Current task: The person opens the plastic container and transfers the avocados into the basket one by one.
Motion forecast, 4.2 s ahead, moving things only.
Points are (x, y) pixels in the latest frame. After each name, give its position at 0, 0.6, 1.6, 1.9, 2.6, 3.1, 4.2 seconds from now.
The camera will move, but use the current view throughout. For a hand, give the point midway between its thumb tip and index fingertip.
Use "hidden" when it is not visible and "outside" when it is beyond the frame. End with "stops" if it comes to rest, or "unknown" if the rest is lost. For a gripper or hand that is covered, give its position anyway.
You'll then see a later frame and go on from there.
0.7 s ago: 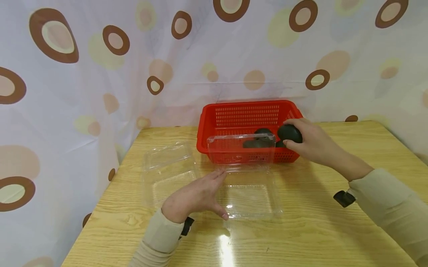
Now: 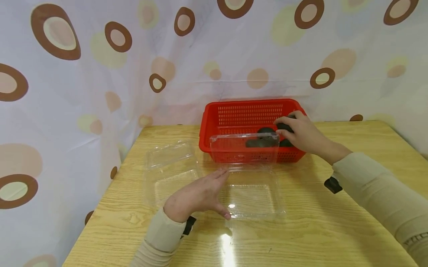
right hand: (278, 129) (275, 127) (279, 129) (279, 132) (283, 128) (289, 135) (274, 182)

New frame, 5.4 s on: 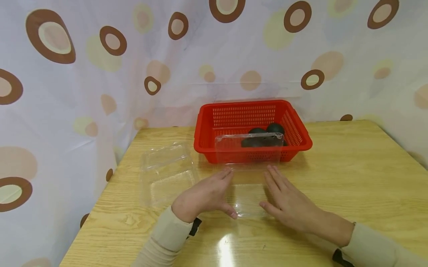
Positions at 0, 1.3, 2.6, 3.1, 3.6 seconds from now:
clear plastic clamshell container: (249, 175) (277, 176) (312, 175) (325, 175) (338, 176)
left hand: (240, 190) (268, 191) (300, 193) (310, 192) (320, 193)
right hand: (265, 185) (291, 182) (326, 182) (338, 183) (345, 180)

